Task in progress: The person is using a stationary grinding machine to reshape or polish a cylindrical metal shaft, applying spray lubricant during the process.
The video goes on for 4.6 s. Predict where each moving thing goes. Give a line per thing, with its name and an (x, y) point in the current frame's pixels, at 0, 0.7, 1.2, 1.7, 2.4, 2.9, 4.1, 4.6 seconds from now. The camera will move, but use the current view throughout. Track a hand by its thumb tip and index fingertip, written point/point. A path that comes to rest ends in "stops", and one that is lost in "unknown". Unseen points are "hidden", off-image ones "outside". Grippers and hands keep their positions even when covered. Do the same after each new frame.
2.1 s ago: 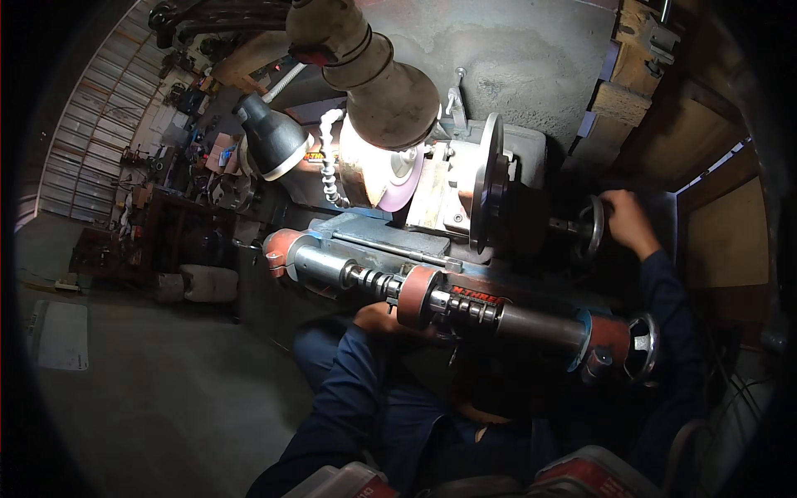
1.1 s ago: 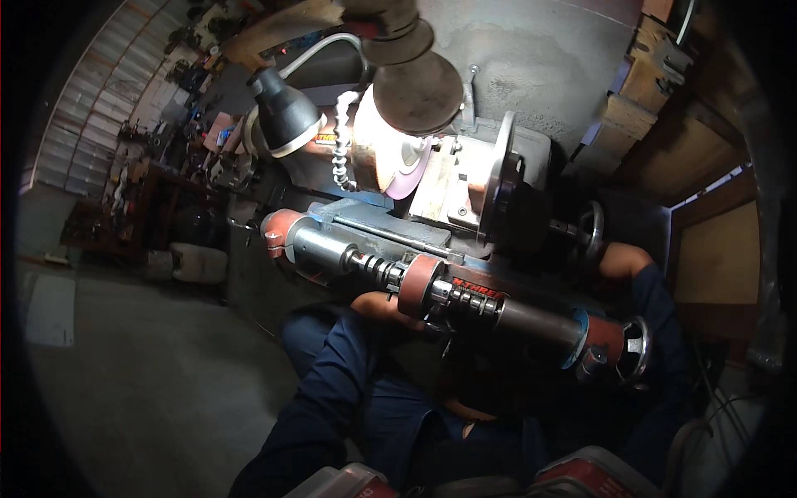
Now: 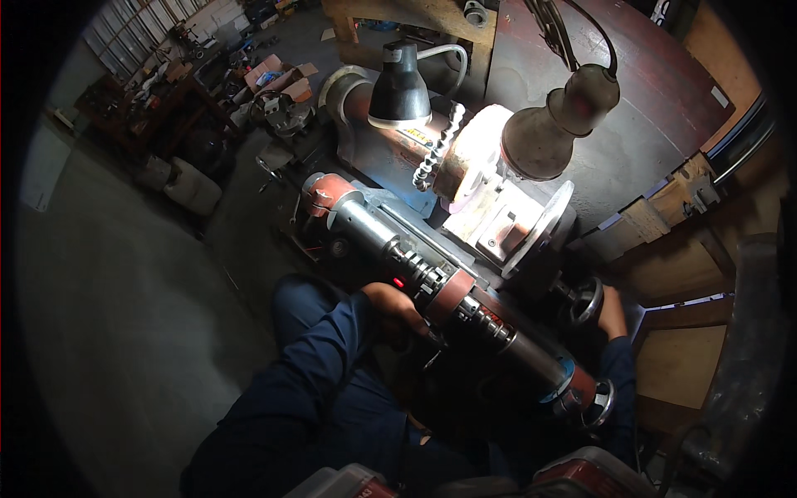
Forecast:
chrome handwheel with crank handle: (431, 339) (431, 335) (419, 322) (419, 322) (420, 315) (417, 312) (424, 326) (424, 326)
left hand: (423, 331)/(419, 337) (421, 328)/(417, 337) (453, 364)/(451, 341) (403, 324)/(401, 310) (432, 340)/(435, 330) (409, 323)/(408, 317) (406, 431)/(429, 397) (438, 459)/(480, 421)
right hand: (590, 298)/(588, 292) (595, 294)/(593, 292) (588, 299)/(587, 292) (598, 294)/(596, 293) (586, 313)/(583, 315) (599, 402)/(616, 389) outside outside

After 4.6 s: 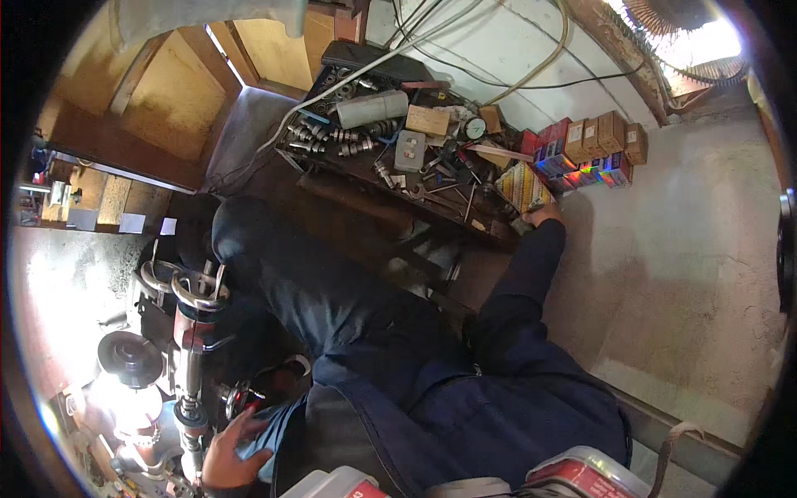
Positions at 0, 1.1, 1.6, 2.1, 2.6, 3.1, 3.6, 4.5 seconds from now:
dark cloth rag: hidden (187, 388) (179, 413) (189, 427) (147, 339) (146, 338) (142, 349) (139, 332)
left hand: (265, 448)/(241, 406) (219, 418)/(206, 406) (186, 411)/(191, 411) (172, 434)/(171, 433) (143, 372)/(138, 365) (148, 385)/(144, 361) (154, 378)/(151, 356) (155, 381)/(144, 357)
right hand: (544, 187)/(550, 186) (143, 390)/(88, 295) (202, 421)/(142, 386) (166, 395)/(152, 394) (122, 326)/(120, 308) (151, 329)/(118, 311) (133, 357)/(117, 339) (142, 336)/(122, 308)

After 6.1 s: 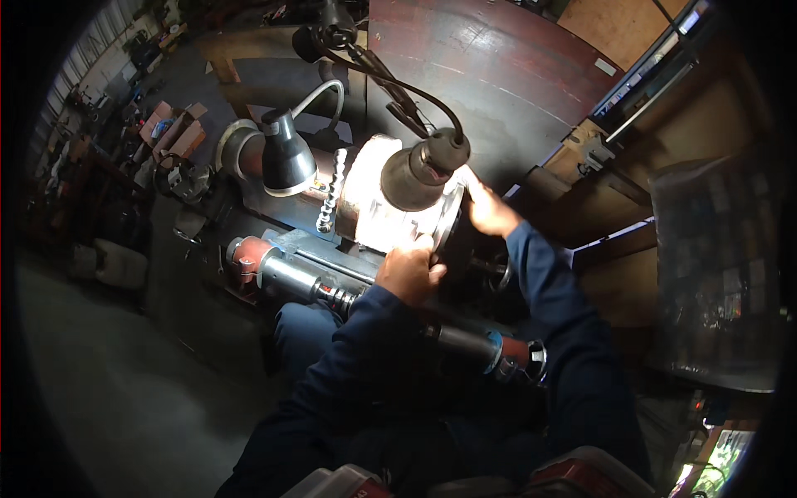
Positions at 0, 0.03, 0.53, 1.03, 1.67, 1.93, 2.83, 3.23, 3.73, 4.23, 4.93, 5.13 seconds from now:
dark cloth rag: (458, 230) (459, 230) (460, 233) (459, 230) (465, 212) (462, 223) (463, 212) (465, 203) (459, 238) (460, 211) hidden hidden
camshaft in cylindrical holder with red ring: (351, 303) (351, 303) (351, 303) (351, 303) (351, 303) (351, 303) (351, 303) (351, 303) (351, 303) (351, 303) (378, 330) (376, 312)
left hand: (447, 257)/(432, 255) (445, 256)/(431, 255) (437, 265)/(429, 254) (434, 271)/(423, 265) (437, 271)/(427, 265) (449, 258)/(433, 252) (436, 271)/(426, 263) (435, 274)/(423, 266) (439, 266)/(429, 259) (431, 269)/(421, 261) (421, 336)/(426, 321) (425, 323)/(426, 314)
right hand: (471, 198)/(455, 178) (471, 198)/(454, 179) (470, 198)/(454, 179) (461, 197)/(451, 184) (475, 197)/(460, 175) (473, 217)/(455, 198) (472, 193)/(459, 182) (474, 201)/(458, 186) (469, 209)/(452, 192) (466, 198)/(454, 190) (565, 429)/(578, 421) (551, 438)/(562, 433)

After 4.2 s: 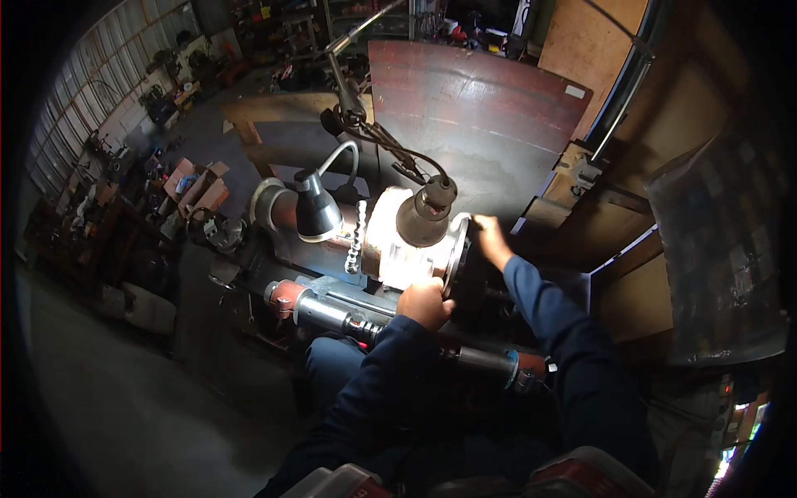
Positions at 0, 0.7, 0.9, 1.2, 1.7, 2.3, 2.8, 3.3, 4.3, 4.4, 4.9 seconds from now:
camshaft in cylindrical holder with red ring: (371, 331) (401, 339) (400, 330) (406, 337) (408, 340) (419, 312) (435, 304) (413, 310) (409, 309) (408, 309) (403, 304)
chrome spindle handwheel: (549, 373) (549, 373) (549, 373) (549, 373) (554, 370) (563, 350) (555, 350) (558, 352) (560, 344) stops
left hand: (449, 301)/(439, 295) (443, 358)/(446, 344) (447, 350)/(447, 342) (449, 366)/(452, 344) (295, 290)/(289, 283) (308, 257)/(301, 260) (304, 308)/(302, 314) (328, 313)/(325, 306) (297, 250)/(297, 241) (298, 249)/(297, 240) (303, 245)/(301, 239)
right hand: (474, 235)/(462, 229) (598, 445)/(610, 435) (585, 456)/(596, 450) (588, 453)/(599, 447) (563, 357)/(565, 357) (599, 335)/(593, 313) (574, 330)/(557, 307) (578, 325)/(559, 306) (583, 319)/(578, 288) (589, 316)/(587, 287) (570, 319)/(560, 288)

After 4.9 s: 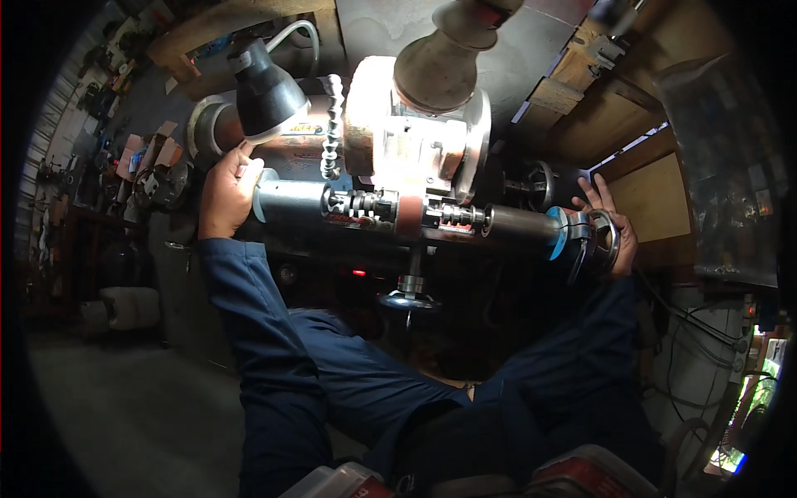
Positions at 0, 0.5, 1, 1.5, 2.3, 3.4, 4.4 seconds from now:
camshaft in cylindrical holder with red ring: (410, 212) (423, 205) (414, 211) (410, 213) (428, 204) (426, 202) (408, 207)
left hand: (260, 163)/(256, 156) (263, 161)/(260, 137) (258, 161)/(257, 162) (256, 163)/(251, 172) (264, 156)/(255, 166) stops
right hand: (616, 216)/(594, 179) (553, 176)/(547, 171) (560, 202)/(558, 210) (545, 203)/(546, 208) (632, 190)/(611, 164) (634, 199)/(615, 173) (562, 181)/(555, 177)

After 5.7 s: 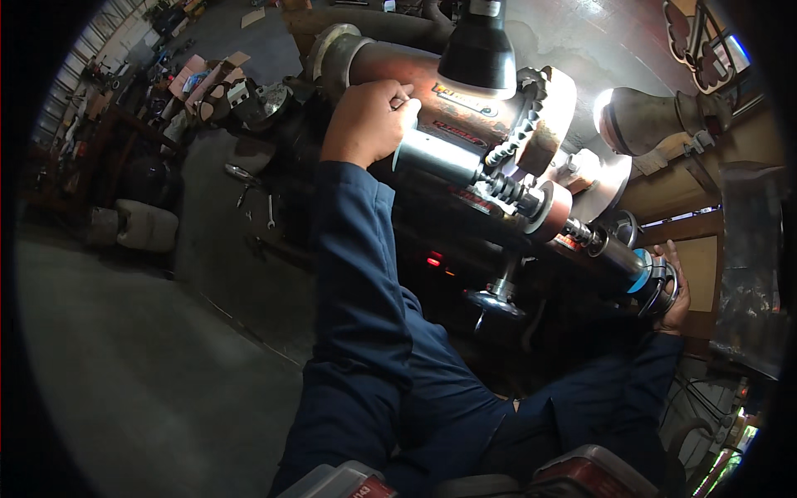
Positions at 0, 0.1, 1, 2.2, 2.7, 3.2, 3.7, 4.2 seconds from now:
left hand: (414, 103)/(405, 102) (414, 104)/(403, 103) (414, 103)/(403, 103) (400, 107)/(407, 89) (409, 103)/(403, 88) (328, 180)/(339, 180) (385, 202)/(386, 200) (379, 211)/(383, 211)
right hand: (683, 269)/(668, 243) (682, 264)/(666, 243) (675, 243)/(669, 236) (685, 271)/(658, 251) (680, 268)/(660, 256) (476, 303)/(464, 297) (381, 212)/(374, 208) (386, 210)/(385, 208)

